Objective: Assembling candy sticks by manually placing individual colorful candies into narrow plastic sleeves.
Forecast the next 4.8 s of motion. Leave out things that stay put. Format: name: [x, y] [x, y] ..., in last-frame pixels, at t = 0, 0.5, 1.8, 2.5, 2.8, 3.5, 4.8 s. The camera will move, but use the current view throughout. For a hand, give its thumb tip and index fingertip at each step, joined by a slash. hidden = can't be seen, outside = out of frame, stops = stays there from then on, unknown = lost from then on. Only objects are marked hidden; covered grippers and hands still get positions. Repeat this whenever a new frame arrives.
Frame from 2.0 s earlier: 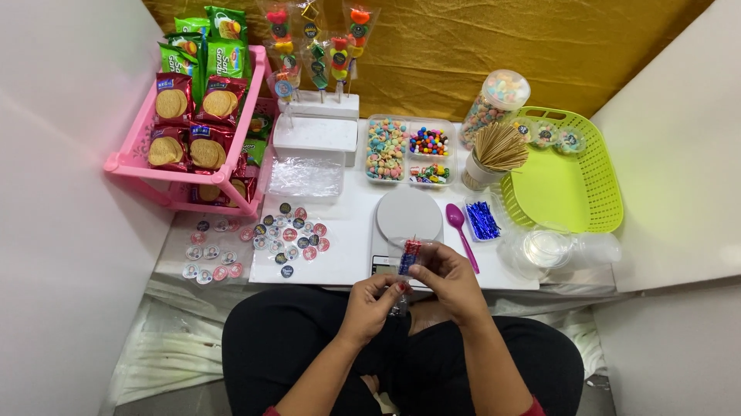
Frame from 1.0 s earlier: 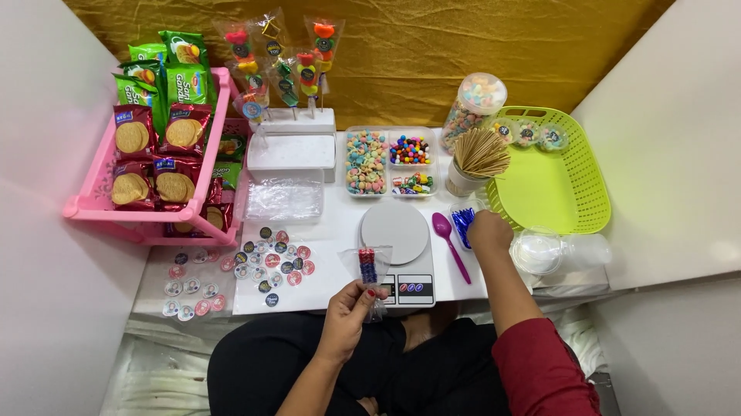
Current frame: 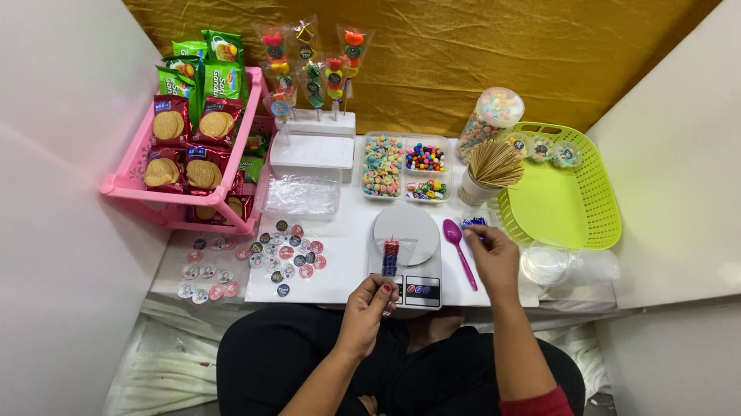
red and blue candy stick in clear sleeve: [390, 262] [397, 268] [396, 263] [398, 270] [393, 271] [389, 274] [395, 283]
blue twist tie: [467, 226] [388, 286] [379, 289] [378, 300] hidden hidden hidden
left hand: [390, 287]/[397, 286] [396, 296]/[389, 277] [389, 290]/[383, 289] [390, 296]/[388, 295] [387, 303]/[385, 293] [377, 293]/[382, 297] [387, 293]/[391, 290]
right hand: [467, 236]/[466, 230] [406, 292]/[398, 283] [391, 311]/[385, 299] [389, 302]/[386, 296] [392, 306]/[396, 311] [388, 310]/[391, 301] [400, 295]/[396, 287]

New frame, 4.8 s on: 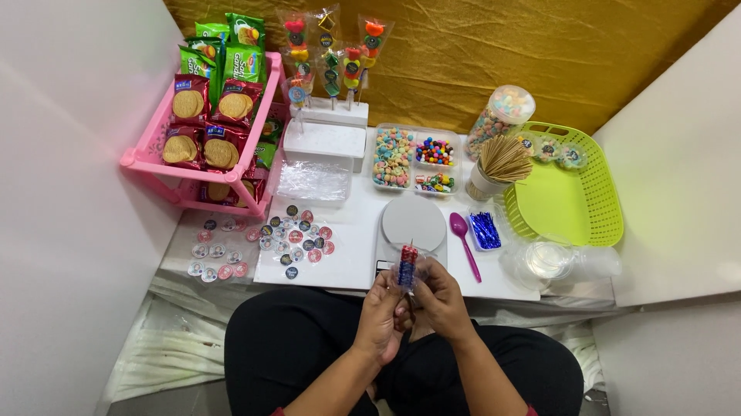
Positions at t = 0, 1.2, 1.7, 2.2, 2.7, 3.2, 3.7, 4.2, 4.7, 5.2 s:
red and blue candy stick in clear sleeve: [406, 270] [395, 257] [428, 265] [422, 267] [408, 251] [414, 255] [409, 252] [414, 256] [416, 263] [421, 271]
left hand: [398, 279]/[402, 278] [390, 276]/[391, 279] [409, 286]/[414, 279] [411, 289]/[414, 284] [402, 280]/[408, 277] [410, 285]/[415, 280] [404, 278]/[409, 277] [408, 285]/[412, 284] [406, 284]/[410, 286] [413, 290]/[413, 290]
right hand: [412, 283]/[407, 274] [406, 289]/[404, 279] [419, 279]/[407, 277] [426, 284]/[418, 273] [419, 285]/[416, 272] [418, 282]/[419, 283] [419, 283]/[418, 267] [415, 285]/[417, 280] [427, 285]/[411, 266] [423, 280]/[427, 264]

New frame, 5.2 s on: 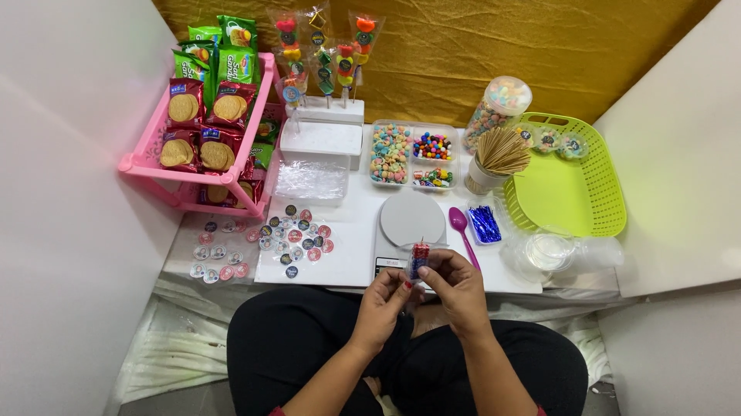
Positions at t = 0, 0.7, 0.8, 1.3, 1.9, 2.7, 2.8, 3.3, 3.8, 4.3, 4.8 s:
red and blue candy stick in clear sleeve: [418, 266] [432, 257] [438, 253] [440, 248] [429, 250] [411, 248] [411, 242] [410, 226] stops
blue twist tie: hidden [420, 275] [425, 271] [427, 267] [422, 271] [409, 268] [409, 262] [410, 247] stops
left hand: [410, 285]/[411, 285] [410, 292]/[405, 274] [409, 300]/[403, 274] [399, 289]/[398, 296] [411, 290]/[402, 265] [400, 243]/[401, 243] [400, 238]/[400, 237] [400, 225]/[401, 219] [401, 226]/[403, 212] [314, 212]/[318, 198] [293, 243]/[299, 237]
right hand: [421, 275]/[425, 259] [432, 259]/[438, 253] [441, 256]/[445, 251] [445, 251]/[451, 248] [430, 253]/[435, 247] [425, 236]/[422, 238] [423, 231]/[422, 233] [419, 223]/[419, 215] [423, 223]/[422, 208] [438, 232]/[433, 219] [439, 233]/[432, 224]

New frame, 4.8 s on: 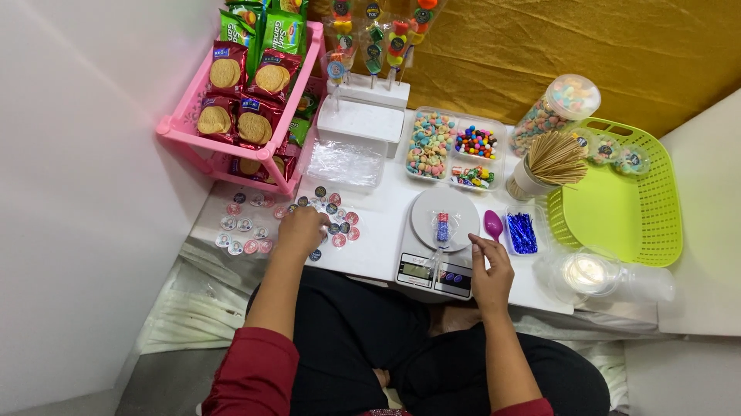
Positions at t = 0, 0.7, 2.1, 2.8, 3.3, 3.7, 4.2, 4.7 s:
red and blue candy stick in clear sleeve: [442, 230] [442, 230] [442, 230] [445, 232] [444, 233] [443, 237] [455, 254] [446, 265]
blue twist tie: [439, 251] [439, 251] [439, 251] [441, 252] [440, 253] [440, 258] [438, 271] [434, 288]
round white sticker: hidden [321, 224] [444, 233] [442, 230] [442, 232] [441, 237] [451, 254] [444, 263]
left hand: [319, 232]/[326, 227] [325, 225]/[326, 225] [435, 230]/[438, 227] [436, 236]/[437, 227] [430, 229]/[421, 221] [435, 238]/[430, 235] [448, 260]/[436, 236] [439, 264]/[430, 243]
right hand: [475, 246]/[469, 235] [475, 245]/[467, 235] [452, 231]/[453, 233] [447, 240]/[446, 229] [453, 235]/[467, 228] [446, 240]/[455, 235] [456, 249]/[457, 243] [439, 270]/[450, 253]

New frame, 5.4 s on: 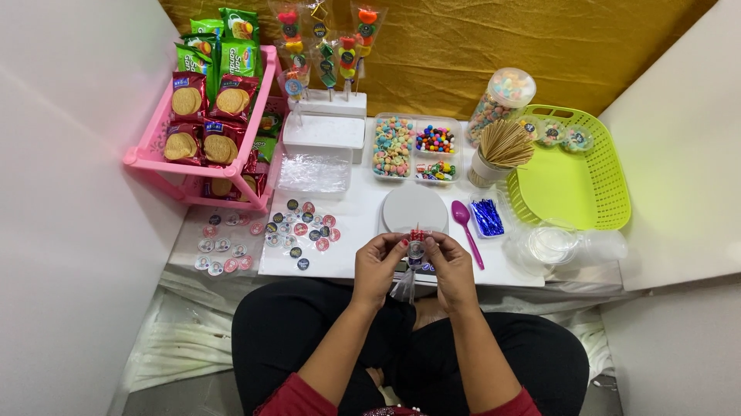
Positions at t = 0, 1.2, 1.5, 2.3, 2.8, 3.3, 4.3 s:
red and blue candy stick in clear sleeve: [417, 248] [421, 260] [418, 256] [398, 231] [409, 223] [369, 177] [317, 82]
blue twist tie: [411, 270] hidden hidden [401, 251] hidden hidden hidden
round white sticker: [417, 248] hidden hidden [398, 230] [410, 221] [368, 174] [317, 79]
left hand: [409, 241]/[408, 236] [428, 263]/[421, 245] [421, 257]/[417, 243] [393, 234]/[386, 216] [415, 253]/[409, 249] [370, 198]/[373, 192] [315, 102]/[315, 99]
right hand: [427, 237]/[421, 234] [415, 242]/[415, 229] [417, 238]/[423, 208] [397, 279]/[399, 270] [403, 269]/[404, 263] [413, 256]/[407, 245] [425, 237]/[420, 233]

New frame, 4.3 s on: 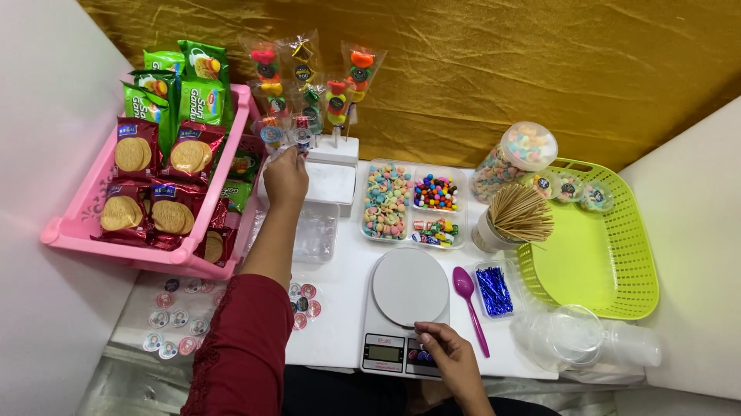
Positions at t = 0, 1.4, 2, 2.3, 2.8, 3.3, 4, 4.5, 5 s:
wooden skewer: hidden hidden hidden hidden hidden hidden [532, 219] [535, 232] [433, 303]
left hand: [297, 160]/[298, 155] [296, 166]/[291, 151] [331, 217]/[329, 203] [369, 289]/[370, 278] [372, 293]/[376, 286] [372, 293]/[377, 286] [369, 292]/[372, 287] [368, 292]/[372, 287] [377, 295]/[375, 283]
right hand: [422, 337]/[417, 328] [419, 339]/[412, 332] [421, 343]/[415, 335] [420, 346]/[414, 339] [491, 265]/[490, 251] [521, 193]/[518, 186] [546, 223]/[550, 222] [556, 242]/[553, 234] [469, 311]/[464, 302]

